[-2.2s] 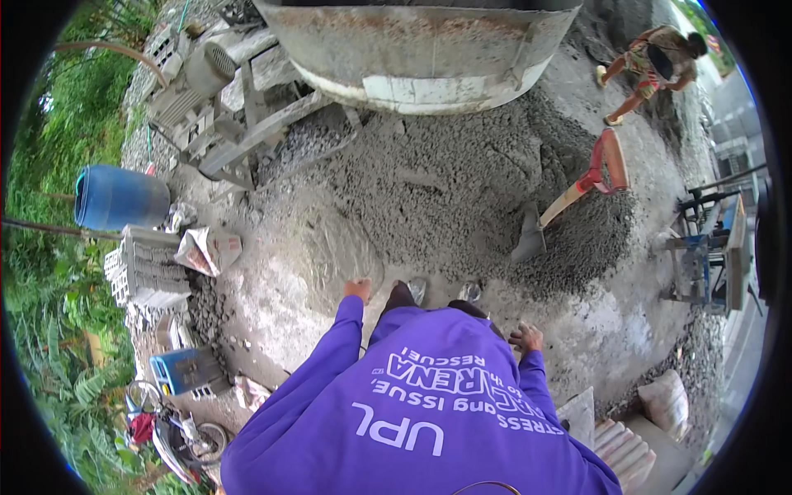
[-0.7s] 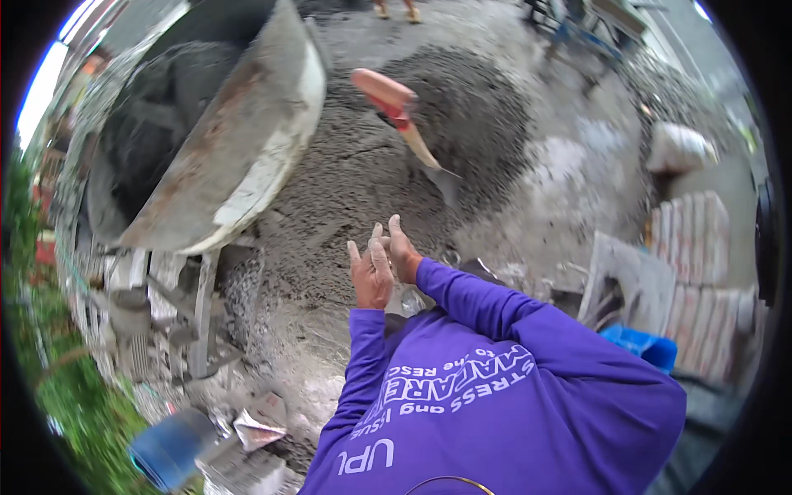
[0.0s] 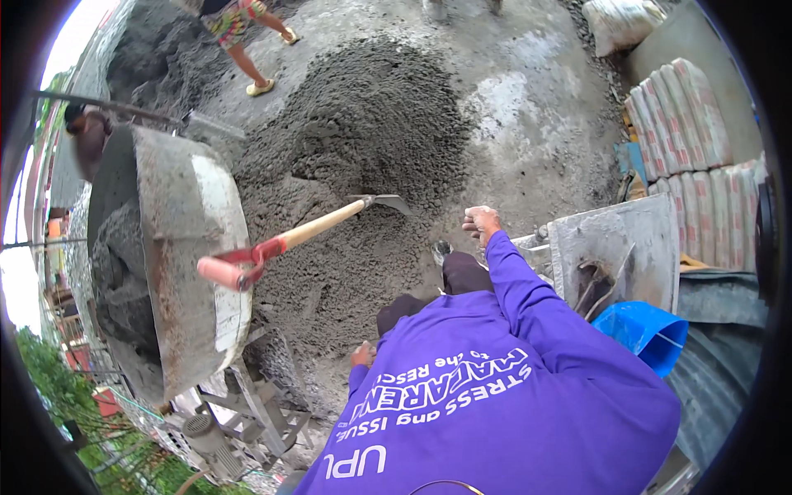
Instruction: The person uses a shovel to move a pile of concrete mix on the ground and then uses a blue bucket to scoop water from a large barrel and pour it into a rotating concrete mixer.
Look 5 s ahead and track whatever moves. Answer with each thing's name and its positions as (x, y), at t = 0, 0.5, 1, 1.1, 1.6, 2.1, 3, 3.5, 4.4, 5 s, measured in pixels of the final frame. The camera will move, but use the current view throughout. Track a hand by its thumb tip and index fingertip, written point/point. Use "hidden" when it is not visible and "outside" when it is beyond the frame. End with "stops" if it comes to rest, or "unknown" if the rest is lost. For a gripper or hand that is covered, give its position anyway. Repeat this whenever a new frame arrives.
left hand: (366, 334)/(371, 340) (375, 197)/(375, 205) (407, 84)/(405, 94) (411, 68)/(410, 77) (425, 67)/(431, 78) (432, 33)/(441, 38) (478, 67)/(482, 68) (508, 61)/(508, 64) (522, 78)/(520, 77) (537, 87)/(537, 93)
right hand: (468, 205)/(468, 208) (502, 137)/(496, 142) (535, 109)/(532, 114) (541, 106)/(541, 112) (559, 75)/(559, 78) outside outside (419, 12)/(417, 16) (424, 8)/(426, 14) (427, 17)/(432, 20)

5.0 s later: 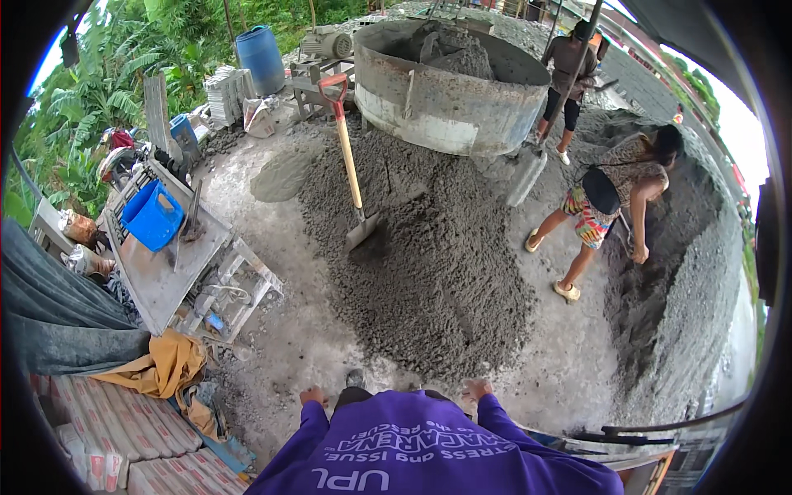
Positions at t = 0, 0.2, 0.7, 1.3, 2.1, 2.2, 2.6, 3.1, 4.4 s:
left hand: (314, 383)/(314, 384) (315, 376)/(316, 378) (313, 380)/(313, 381) (317, 373)/(318, 374) (317, 374)/(320, 377) (317, 376)/(319, 378) (305, 370)/(308, 375) (280, 373)/(283, 376) (276, 231)/(277, 236)
right hand: (466, 378)/(463, 383) (453, 375)/(449, 380) (446, 379)/(445, 387) (447, 379)/(447, 386) (446, 384)/(444, 383) (446, 382)/(445, 382) (446, 359)/(442, 361) (427, 354)/(427, 357) (353, 135)/(353, 145)

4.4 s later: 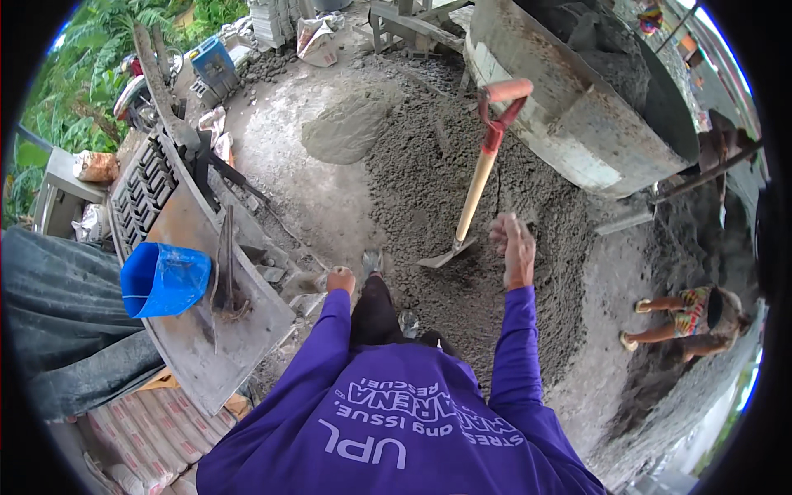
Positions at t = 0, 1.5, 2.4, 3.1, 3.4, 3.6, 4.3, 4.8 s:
wooden shovel with red D-handle: (478, 186) (434, 107) outside outside outside outside (264, 6) (250, 29)
left hand: (343, 266)/(342, 269) (276, 157)/(279, 160) (221, 91)/(221, 94) (242, 44)/(243, 47) (299, 12)/(300, 14) (335, 5)/(331, 7) (354, 19)/(351, 20) (355, 22)/(356, 27)
right hand: (511, 211)/(498, 213) (478, 5)/(497, 14) outside outside outside outside outside (222, 14)/(219, 24)

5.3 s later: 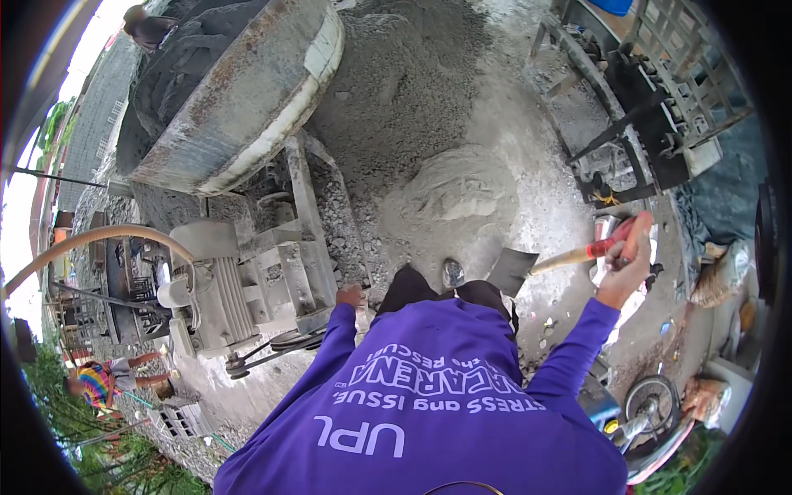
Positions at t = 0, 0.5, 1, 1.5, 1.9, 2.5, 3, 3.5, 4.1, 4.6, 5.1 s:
wooden shovel with red D-handle: (559, 260) (564, 269) (574, 271) (571, 274) (583, 268) (577, 268) (575, 267) (569, 263) (563, 271) (562, 278) (563, 278)
left hand: (356, 281)/(358, 285) (367, 272)/(373, 275) (367, 270)/(372, 271) (378, 266)/(380, 268) (380, 258)/(379, 263) (380, 266)/(381, 269) stops
right hand: (648, 232)/(638, 221) (649, 258)/(633, 250) (652, 264)/(639, 256) (658, 255)/(646, 244) (666, 250)/(653, 245) (665, 256)/(651, 249) (662, 255)/(648, 249) (656, 247)/(646, 237) (657, 251)/(644, 240) (658, 256)/(646, 245) (656, 257)/(648, 244)

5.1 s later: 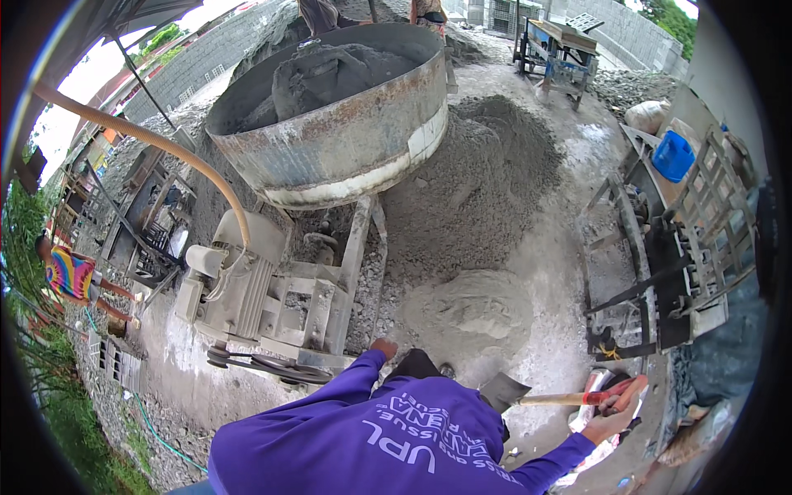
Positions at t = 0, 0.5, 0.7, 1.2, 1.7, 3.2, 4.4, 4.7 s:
wooden shovel with red D-handle: (554, 398) (543, 395) (539, 393) (535, 395) (528, 393) (484, 455) (449, 406) (450, 416)
left hand: (398, 345)/(390, 347) (387, 347)/(381, 350) (376, 360)/(369, 365) (394, 358)/(386, 361) (389, 356)/(383, 358) (489, 443)/(485, 447) (454, 381)/(451, 383) (456, 390)/(453, 391)

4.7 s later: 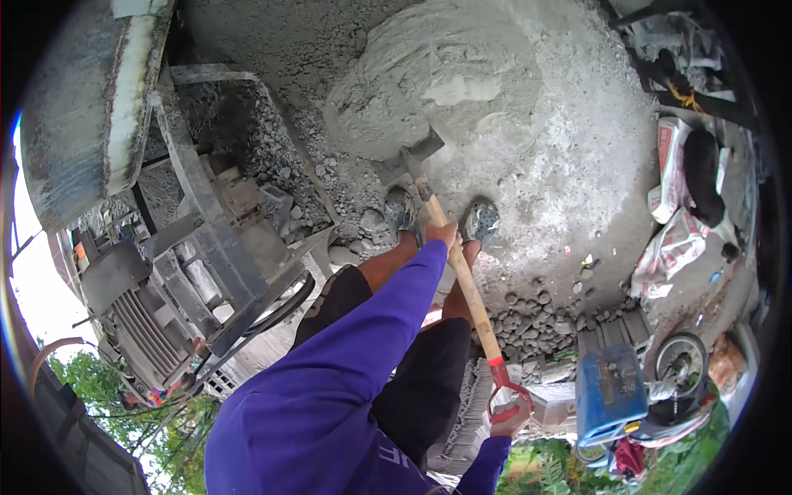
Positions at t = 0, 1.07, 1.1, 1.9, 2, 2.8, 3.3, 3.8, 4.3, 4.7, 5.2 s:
wooden shovel with red D-handle: (462, 272) hidden hidden outside (318, 38) hidden hidden (533, 308) (600, 306) (573, 306) (445, 243)

